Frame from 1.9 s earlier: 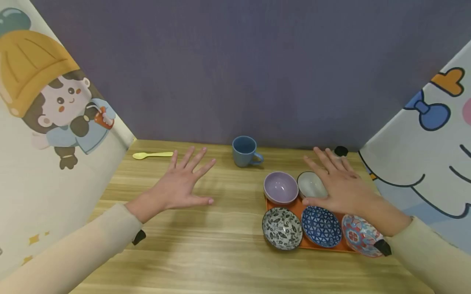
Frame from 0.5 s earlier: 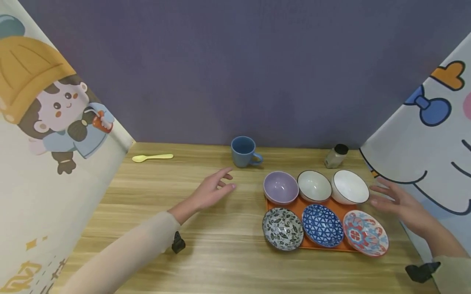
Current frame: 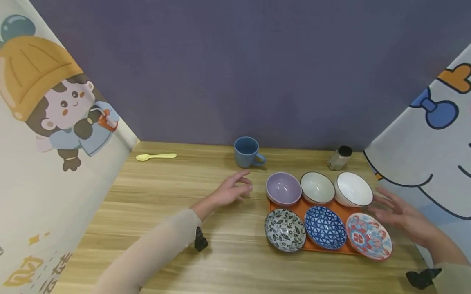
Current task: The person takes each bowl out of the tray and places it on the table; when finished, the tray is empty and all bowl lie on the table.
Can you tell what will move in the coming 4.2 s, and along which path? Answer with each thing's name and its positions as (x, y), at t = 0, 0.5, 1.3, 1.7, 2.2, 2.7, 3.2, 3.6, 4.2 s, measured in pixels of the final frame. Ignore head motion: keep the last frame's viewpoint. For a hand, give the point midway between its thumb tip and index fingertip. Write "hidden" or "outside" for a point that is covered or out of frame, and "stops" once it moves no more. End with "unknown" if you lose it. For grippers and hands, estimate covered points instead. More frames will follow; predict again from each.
purple bowl: (283, 189) (283, 189) (283, 189) (284, 189) (283, 192) (284, 193) (281, 191) (272, 188) (226, 176)
left hand: (253, 180) (264, 183) (274, 185) (274, 185) (272, 188) (273, 186) (270, 184) (260, 181) (213, 174)
right hand: (380, 199) (377, 202) (378, 204) (377, 203) (377, 203) (376, 203) (374, 199) (372, 197) (368, 199)

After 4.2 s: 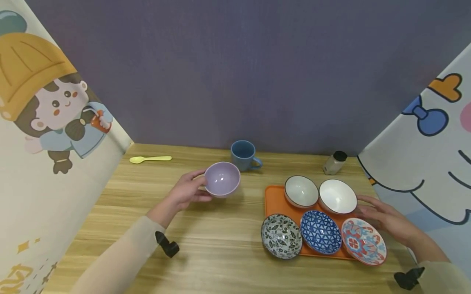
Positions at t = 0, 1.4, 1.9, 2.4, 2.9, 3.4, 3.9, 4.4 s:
purple bowl: (222, 180) (137, 186) (133, 184) stops
left hand: (209, 178) (120, 189) (115, 190) (115, 188) (109, 183) (176, 168) (246, 174) (276, 180)

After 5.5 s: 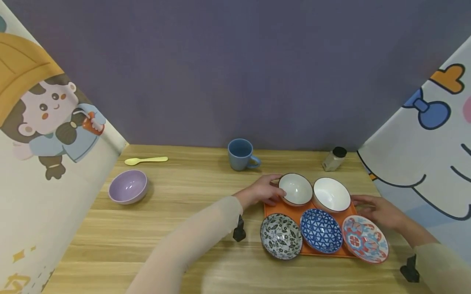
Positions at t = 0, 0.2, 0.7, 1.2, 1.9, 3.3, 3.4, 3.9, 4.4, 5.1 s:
pale grey bowl with dark rim: (295, 189) (295, 190) (295, 190) (296, 191) (298, 189) (215, 172) (207, 171) (186, 177) (178, 183) (177, 186)
left hand: (288, 186) (288, 186) (287, 186) (287, 186) (287, 184) (203, 170) (194, 170) (172, 178) (164, 186) (164, 189)

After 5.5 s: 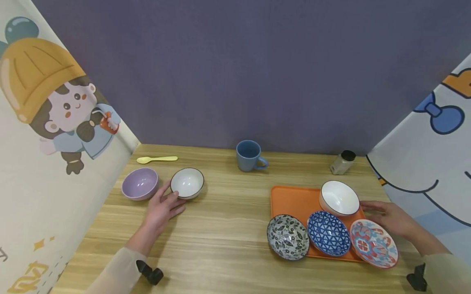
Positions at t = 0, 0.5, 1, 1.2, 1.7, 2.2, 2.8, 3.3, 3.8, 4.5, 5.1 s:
bright white bowl with thin rim: (339, 198) (339, 198) (339, 198) (339, 198) (339, 198) (330, 197) stops
left hand: (172, 187) (173, 190) (206, 176) (230, 173) (267, 175) (283, 180) (304, 185) (315, 188) (321, 191) stops
right hand: (367, 212) (367, 211) (366, 211) (366, 212) (367, 204) (363, 201) (363, 210) (366, 213) stops

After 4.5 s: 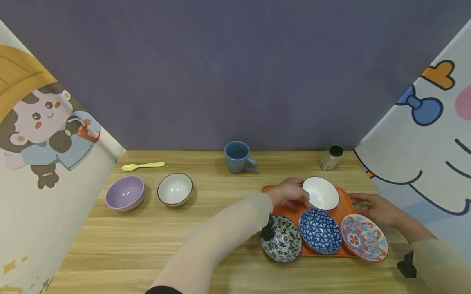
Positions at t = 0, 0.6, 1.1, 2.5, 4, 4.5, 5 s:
bright white bowl with thin rim: (320, 194) (320, 194) (322, 189) (284, 175) (229, 188) stops
left hand: (312, 192) (311, 191) (311, 186) (269, 168) (215, 189) stops

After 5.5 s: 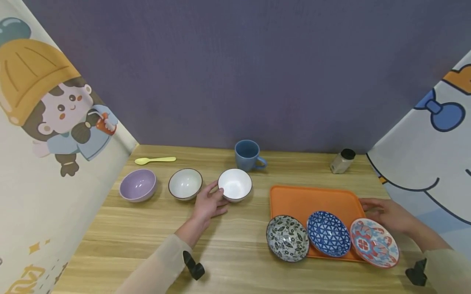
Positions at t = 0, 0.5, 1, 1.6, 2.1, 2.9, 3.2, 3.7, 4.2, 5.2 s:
black and white floral bowl: (287, 238) (287, 238) (287, 238) (287, 238) (287, 238) (288, 238) (287, 238) (287, 239) (286, 238) (258, 213)
left hand: (221, 187) (219, 200) (245, 221) (264, 222) (273, 223) (276, 230) (276, 231) (275, 231) (275, 229) (244, 207)

